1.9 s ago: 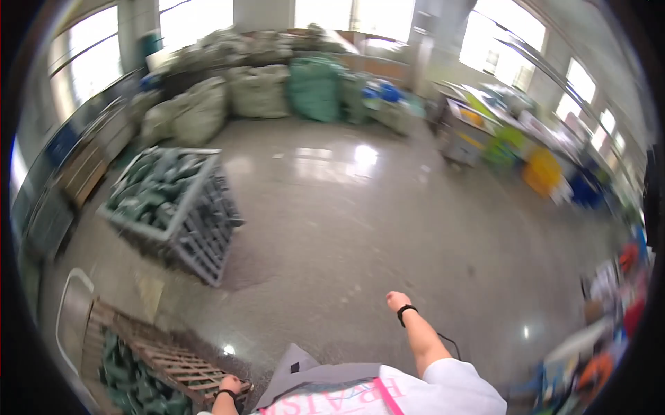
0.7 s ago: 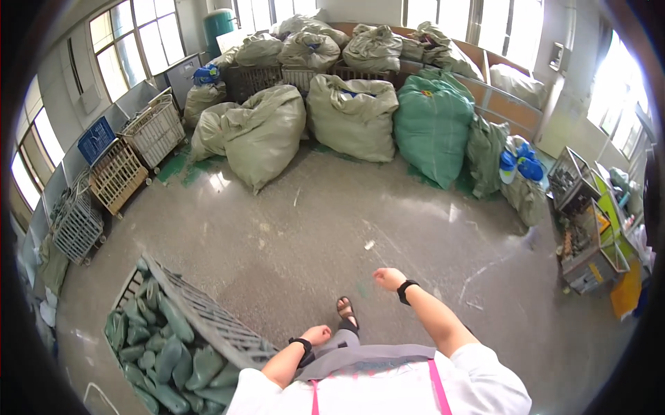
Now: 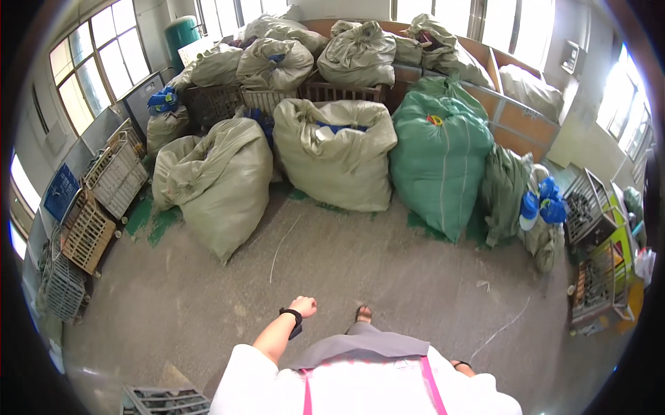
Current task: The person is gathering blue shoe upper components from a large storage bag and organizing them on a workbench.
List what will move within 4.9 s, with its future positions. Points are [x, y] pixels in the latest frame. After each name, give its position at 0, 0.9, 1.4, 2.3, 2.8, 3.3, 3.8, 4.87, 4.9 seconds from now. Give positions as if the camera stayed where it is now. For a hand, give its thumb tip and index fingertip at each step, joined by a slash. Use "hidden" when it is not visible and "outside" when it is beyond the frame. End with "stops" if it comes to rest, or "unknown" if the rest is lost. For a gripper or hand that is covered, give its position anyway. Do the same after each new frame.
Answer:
large beige woven sack: [335, 154] [335, 154] [337, 146] [330, 151] [317, 125] [329, 178] stops
large bundle of blue shoe uppers: [341, 128] [341, 128] [341, 128] [331, 125] [328, 82] [313, 90] [304, 141] [410, 237] [415, 238]
smaller bundle of blue shoe uppers: hidden hidden hidden hidden hidden [315, 102] [305, 158] [326, 111] [329, 107]
left hand: [314, 309]/[315, 306] [322, 173]/[324, 162] [331, 146]/[330, 140] [295, 153]/[295, 149] [330, 133]/[323, 119] [309, 126]/[298, 115] [291, 142]/[273, 148] [437, 240]/[441, 256] [440, 241]/[444, 257]
right hand: [448, 372]/[449, 375] [366, 172]/[364, 170] [344, 148]/[343, 149] [337, 121]/[339, 117] [347, 99]/[345, 98] [319, 104]/[308, 100] [317, 166]/[315, 162] [324, 94]/[323, 95] [325, 86]/[325, 87]

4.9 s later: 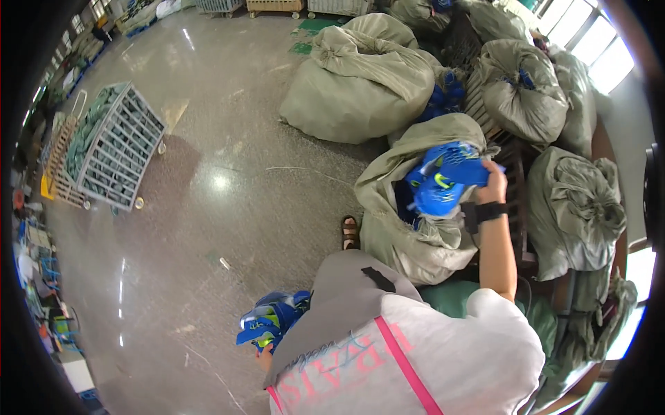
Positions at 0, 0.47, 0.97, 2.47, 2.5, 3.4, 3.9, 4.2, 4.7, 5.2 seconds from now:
large bundle of blue shoe uppers: [273, 319] [250, 350] [194, 337] [59, 295] [57, 295] [31, 261] hidden hidden hidden hidden
smaller bundle of blue shoe uppers: [445, 179] [315, 266] [136, 250] [53, 249] [53, 249] [35, 237] [31, 226] [32, 217] [30, 206] [30, 190]
left hand: [277, 346]/[262, 347] [268, 361]/[257, 368] [214, 348]/[210, 360] [69, 304]/[71, 311] [66, 305]/[69, 313] [36, 271]/[36, 271] [31, 251]/[31, 250] [29, 240]/[29, 240] [26, 220]/[26, 220] [27, 210]/[27, 209]
right hand: [486, 160]/[485, 161] [334, 186]/[339, 174] [155, 256]/[155, 251] [59, 236]/[59, 235] [58, 236]/[58, 236] [39, 231]/[39, 231] [35, 218]/[35, 218] [35, 212]/[36, 211] [33, 199]/[33, 200] [31, 175]/[31, 177]

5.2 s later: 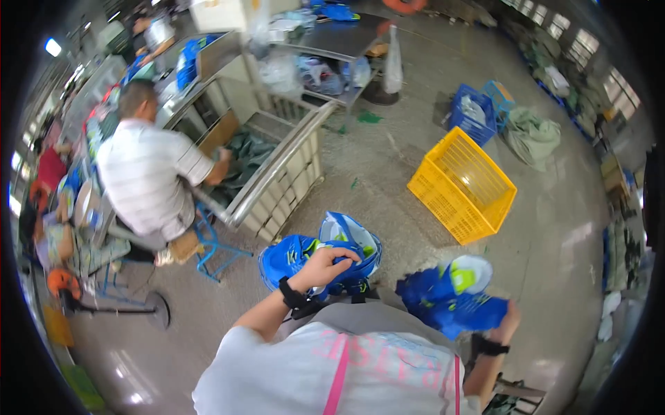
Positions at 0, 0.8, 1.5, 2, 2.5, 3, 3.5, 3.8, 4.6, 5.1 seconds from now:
large bundle of blue shoe uppers: [322, 257] [393, 98] outside outside [345, 37] [341, 16] [343, 33] stops
smaller bundle of blue shoe uppers: [452, 296] [477, 139] [458, 140] hidden hidden hidden hidden hidden hidden hidden
left hand: [349, 263]/[355, 261] [379, 103]/[382, 103] outside outside [345, 39]/[343, 36] [315, 15]/[313, 13] [334, 27]/[322, 39] [333, 22]/[319, 16] [339, 39]/[333, 41] [349, 43]/[341, 46]
right hand: [513, 297]/[503, 301] [496, 135]/[492, 138] [463, 131]/[462, 132] [413, 80]/[412, 83] [363, 35]/[362, 41] [367, 15]/[368, 15] [377, 35]/[373, 38] [361, 24]/[360, 30] [355, 32]/[343, 27] [352, 33]/[342, 30]

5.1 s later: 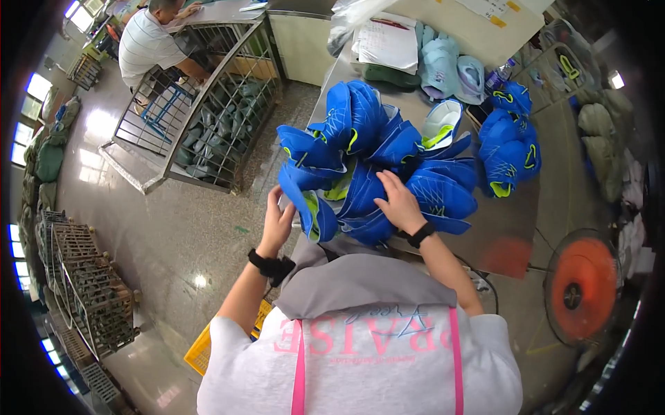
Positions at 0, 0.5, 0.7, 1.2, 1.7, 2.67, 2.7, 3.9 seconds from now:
large bundle of blue shoe uppers: [372, 166] [376, 164] [381, 158] [378, 161] [375, 157] [383, 152] stops
left hand: [294, 202]/[284, 184] [324, 187]/[291, 157] [302, 136]/[282, 131] [294, 160]/[288, 150] [324, 178]/[299, 152] [347, 199]/[353, 174] [347, 196]/[352, 169] [372, 154]/[396, 144]
right hand: [377, 201]/[381, 175] [406, 210]/[398, 200] [407, 203]/[400, 193] [372, 228]/[384, 193] [344, 150]/[377, 125] [405, 226]/[401, 186] [407, 225]/[402, 185] [417, 161]/[421, 129]

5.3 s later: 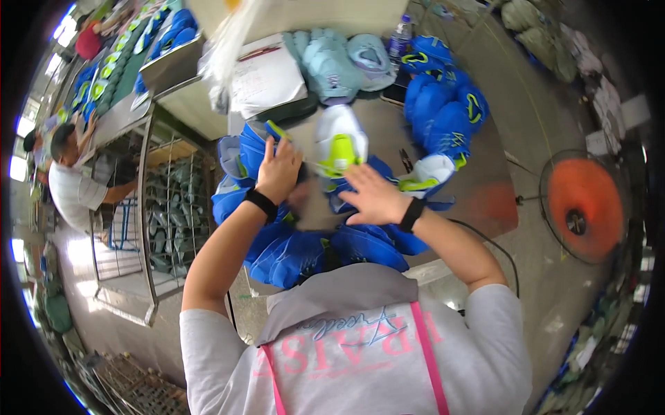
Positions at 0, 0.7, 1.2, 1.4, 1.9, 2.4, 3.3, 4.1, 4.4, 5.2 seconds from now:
large bundle of blue shoe uppers: [327, 202] [319, 193] [318, 189] [320, 195] [334, 196] [324, 192] [327, 191] [319, 189] [326, 185] [326, 184]
small black thread snips: [406, 161] hidden hidden hidden [420, 195] [342, 163] [318, 140] [322, 148] hidden hidden
white tie string: hidden hidden hidden hidden hidden hidden [314, 133] [317, 137] [332, 129] [385, 107]
left hand: [294, 167]/[301, 152] [312, 156]/[309, 156] [312, 144]/[312, 150] [315, 141]/[314, 146] [330, 138]/[325, 138] [319, 135]/[318, 134] [321, 130]/[322, 126] [321, 123]/[318, 122] [346, 122]/[343, 123] [394, 170]/[389, 142]
right hand: [352, 219]/[344, 193] [423, 131]/[422, 134] [414, 156]/[413, 159] [443, 137]/[442, 143] [414, 202]/[416, 191] [354, 157]/[356, 151] [318, 146]/[326, 146] [324, 152]/[328, 153] [392, 131]/[391, 123] [388, 115]/[390, 135]

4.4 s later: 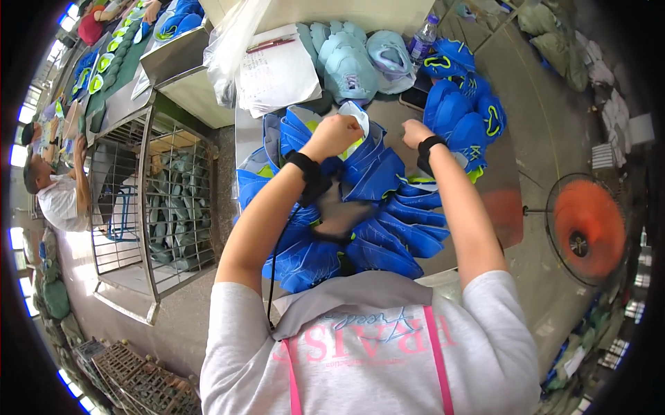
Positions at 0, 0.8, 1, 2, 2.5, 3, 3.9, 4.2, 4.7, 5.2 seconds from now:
large bundle of blue shoe uppers: [338, 197] [336, 191] [332, 190] [330, 222] [296, 220] [269, 213] [276, 232] [255, 244] [132, 191] [135, 106]
white tie string: [348, 141] [409, 124] [422, 179] [352, 275] [338, 293] [311, 261] hidden hidden hidden hidden
left hand: [361, 132]/[357, 131] [407, 183]/[403, 152] [403, 174]/[397, 150] [326, 278]/[292, 253] [271, 273]/[248, 236] [267, 276]/[232, 236] [257, 281]/[239, 227] [231, 279]/[226, 226] [116, 241]/[104, 237] [126, 172]/[118, 144]
right hand: [405, 137]/[403, 127] [408, 131]/[410, 152] [451, 145]/[440, 167] [343, 253]/[337, 225] [358, 282]/[352, 278] [316, 201]/[311, 171] [312, 203]/[317, 172] [296, 225]/[309, 199] [166, 175]/[173, 142] [160, 94]/[161, 76]

